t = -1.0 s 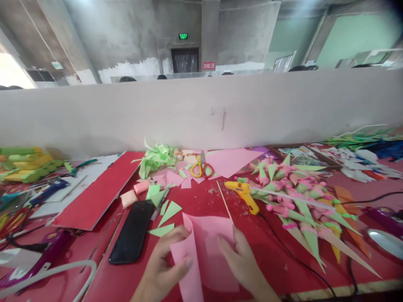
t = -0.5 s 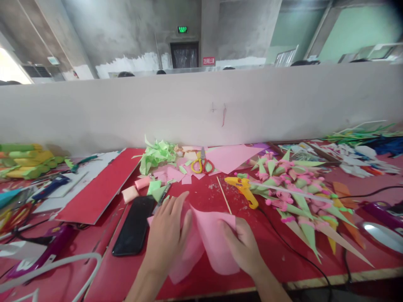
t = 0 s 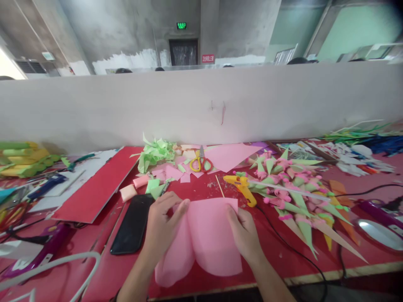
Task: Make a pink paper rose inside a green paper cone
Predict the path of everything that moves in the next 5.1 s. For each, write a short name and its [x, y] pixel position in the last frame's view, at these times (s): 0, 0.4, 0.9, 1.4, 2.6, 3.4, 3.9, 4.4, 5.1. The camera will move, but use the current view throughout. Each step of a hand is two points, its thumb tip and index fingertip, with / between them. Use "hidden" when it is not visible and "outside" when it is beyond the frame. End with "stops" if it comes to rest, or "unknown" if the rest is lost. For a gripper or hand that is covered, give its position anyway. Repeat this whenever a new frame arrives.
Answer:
pink paper sheet: [200, 237] [196, 237] [208, 216] [200, 211] [200, 227] [200, 235] [199, 236] [245, 214] [222, 238]
left hand: [186, 199]/[182, 215] [180, 199]/[177, 215] [168, 215]/[164, 195] [167, 215]/[161, 234] [170, 216]/[167, 233] [161, 225]/[152, 246] [166, 219]/[166, 229] unknown
right hand: [226, 207]/[232, 225] [225, 210]/[234, 228] [236, 201]/[230, 210] [221, 215]/[220, 208] [236, 214]/[245, 231] [241, 218]/[254, 236] [235, 217]/[238, 232] [259, 212]/[256, 224] [239, 229]/[231, 215]

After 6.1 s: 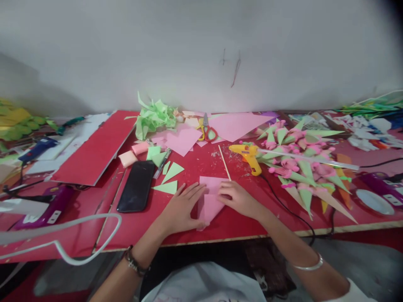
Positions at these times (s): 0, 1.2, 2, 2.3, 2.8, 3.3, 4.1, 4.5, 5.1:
pink paper sheet: [211, 198] [209, 197] [208, 198] [212, 194] [212, 195] [211, 196] [222, 211] [213, 219] [211, 207]
left hand: [209, 226]/[209, 188] [205, 219]/[208, 190] [202, 228]/[208, 199] [202, 229]/[209, 198] [202, 227]/[210, 198] [202, 236]/[210, 202] [221, 239]/[225, 228] [190, 229]/[199, 226] [202, 223]/[200, 222]
right hand: [215, 198]/[219, 202] [210, 190]/[213, 193] [213, 193]/[210, 193] [215, 230]/[202, 225] [242, 200]/[233, 194] [224, 212]/[217, 197] [233, 233]/[227, 230] [230, 224]/[215, 221] [216, 220]/[217, 218]

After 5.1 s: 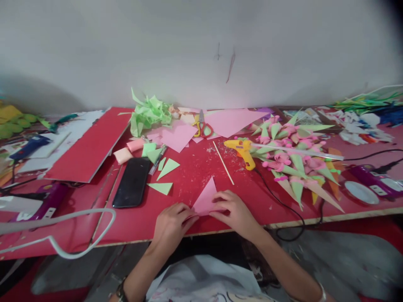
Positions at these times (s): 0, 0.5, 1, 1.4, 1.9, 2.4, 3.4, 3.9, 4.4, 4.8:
pink paper sheet: [206, 201] [206, 202] [205, 202] [204, 202] [206, 202] [204, 204] [212, 213] [212, 214] [206, 214] [207, 212]
left hand: [196, 216]/[195, 216] [183, 212]/[192, 198] [180, 226]/[196, 218] [170, 227]/[189, 220] [167, 228]/[190, 220] [169, 228]/[191, 218] [202, 213]/[203, 195] stops
right hand: [210, 213]/[211, 211] [211, 206]/[217, 210] [212, 205]/[213, 204] [215, 223]/[198, 218] [244, 218]/[224, 214] [211, 213]/[202, 202] [215, 195]/[213, 195] [217, 201]/[213, 202] [223, 202]/[220, 201] [227, 214]/[220, 206]

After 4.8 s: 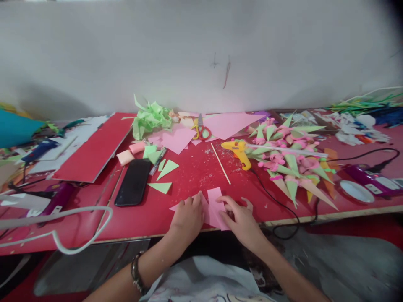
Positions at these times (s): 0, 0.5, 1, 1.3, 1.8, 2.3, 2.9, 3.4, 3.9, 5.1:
pink paper sheet: [204, 211] [207, 214] [201, 215] [191, 208] [190, 203] [194, 197] [197, 208] [199, 208] [197, 209] [195, 209]
small pink paper strip: [217, 208] [240, 211] [200, 185] [167, 140] [151, 139] [148, 144] stops
left hand: [201, 211]/[202, 196] [202, 211]/[202, 194] [196, 186]/[193, 193] [165, 144]/[164, 150] [148, 138]/[146, 139] [189, 216]/[206, 192] [192, 233]/[201, 206] [190, 218]/[199, 208] [183, 215]/[193, 208] [167, 201]/[176, 186]
right hand: [222, 211]/[216, 204] [244, 215]/[238, 217] [209, 191]/[205, 183] [197, 216]/[195, 189] [203, 213]/[196, 186] [212, 195]/[201, 196] [214, 204]/[201, 206] [213, 217]/[204, 209] [216, 213]/[203, 211] [218, 213]/[203, 210]

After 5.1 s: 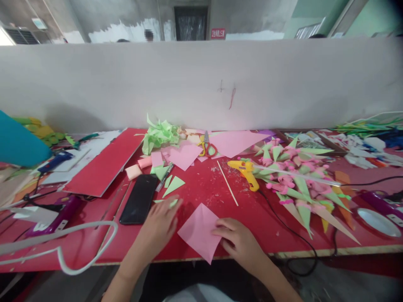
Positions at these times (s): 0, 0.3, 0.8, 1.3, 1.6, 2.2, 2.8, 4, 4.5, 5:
pink paper sheet: [202, 232] [203, 221] [202, 220] [202, 219] [202, 219] [201, 220] [202, 219] [198, 216] [198, 218] [200, 200]
left hand: [174, 221]/[183, 204] [197, 247]/[203, 230] [190, 224]/[185, 233] [188, 221]/[184, 230] [189, 220]/[184, 227] [184, 229]/[194, 221] [184, 231]/[194, 216] [195, 245]/[203, 250] unknown
right hand: [227, 238]/[210, 233] [219, 230]/[212, 232] [216, 220]/[221, 229] [214, 215]/[217, 222] [216, 215]/[217, 222] [213, 216]/[208, 210] [205, 241]/[199, 234] [214, 223]/[205, 216] [218, 219]/[206, 218] [223, 200]/[214, 199]

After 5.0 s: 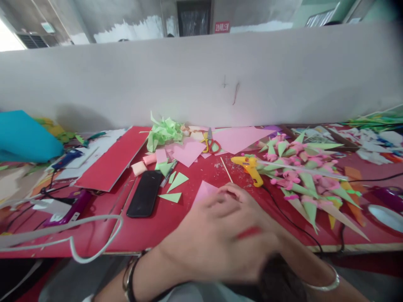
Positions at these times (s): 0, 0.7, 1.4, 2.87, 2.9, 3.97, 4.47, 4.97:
pink paper sheet: [203, 195] [209, 201] [204, 206] [207, 210] [206, 210] [202, 174] [201, 177] [193, 179]
right hand: [226, 195]/[217, 194] [219, 190]/[213, 185] [213, 189]/[209, 189] [212, 195]/[211, 202] [215, 194]/[213, 201] [211, 181]/[206, 169] [210, 177]/[208, 173] [207, 192]/[203, 173]

